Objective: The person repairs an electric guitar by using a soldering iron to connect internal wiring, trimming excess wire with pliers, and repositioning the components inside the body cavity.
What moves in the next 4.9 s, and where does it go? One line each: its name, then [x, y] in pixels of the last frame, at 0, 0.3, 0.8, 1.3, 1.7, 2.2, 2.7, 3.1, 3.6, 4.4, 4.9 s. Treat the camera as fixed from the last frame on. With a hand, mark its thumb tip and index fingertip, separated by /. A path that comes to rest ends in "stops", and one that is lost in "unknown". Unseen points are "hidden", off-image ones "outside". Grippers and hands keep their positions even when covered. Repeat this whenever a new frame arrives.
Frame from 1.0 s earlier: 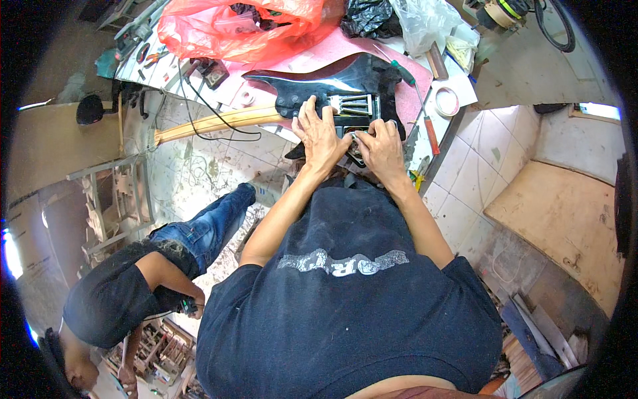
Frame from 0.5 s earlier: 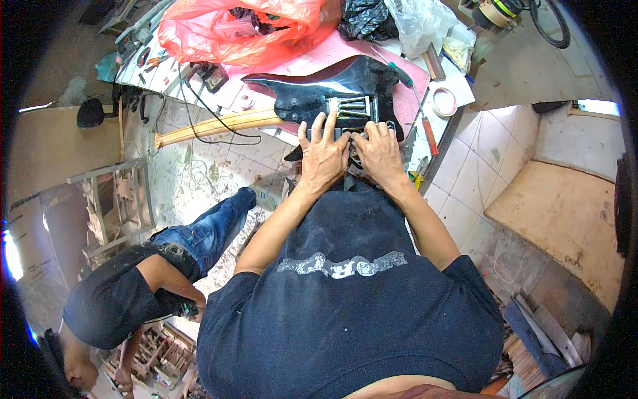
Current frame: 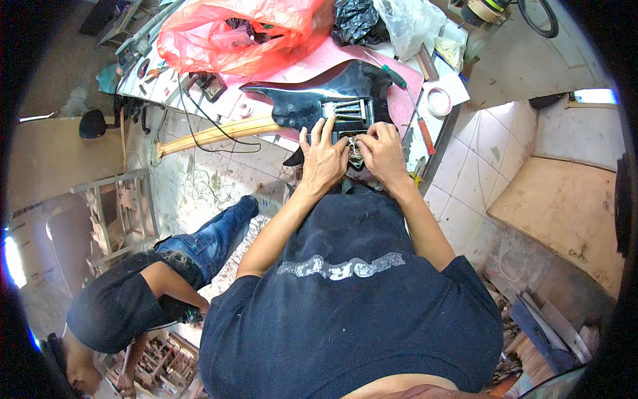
left hand: [347, 150]/[347, 140] [346, 151]/[347, 142] [357, 158]/[361, 148] [355, 152]/[356, 139] [352, 148]/[355, 137] [351, 150]/[354, 139] [347, 146]/[348, 136] [348, 148]/[348, 134] [349, 147]/[348, 136] stops
right hand: [361, 145]/[360, 137] [372, 140]/[370, 133] [374, 140]/[373, 135] [369, 141]/[367, 135] [369, 142]/[367, 137] [370, 142]/[367, 136] [363, 145]/[363, 137] [358, 149]/[357, 137] [354, 146]/[355, 141] [362, 145]/[361, 139] [359, 154]/[360, 145]

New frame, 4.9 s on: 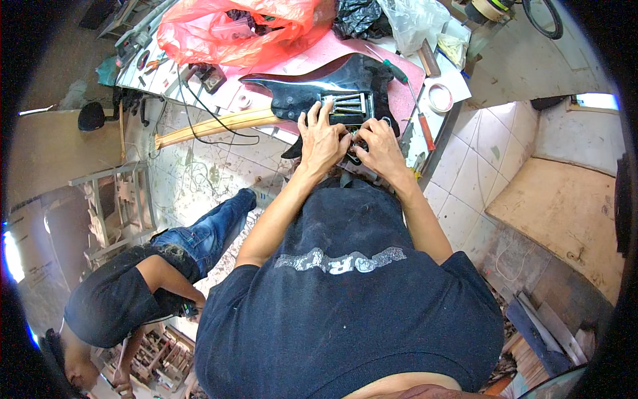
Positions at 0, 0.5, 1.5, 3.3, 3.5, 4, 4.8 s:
left hand: [350, 138]/[344, 132] [349, 138]/[344, 132] [353, 140]/[344, 133] [301, 133]/[299, 126] [297, 134]/[295, 127] [293, 136]/[292, 128] [291, 140]/[289, 130]
right hand: [359, 148]/[359, 139] [361, 146]/[360, 141] [370, 149]/[365, 146] [426, 128]/[422, 122] [431, 127]/[426, 121] [418, 128]/[413, 123] [406, 117]/[401, 110]

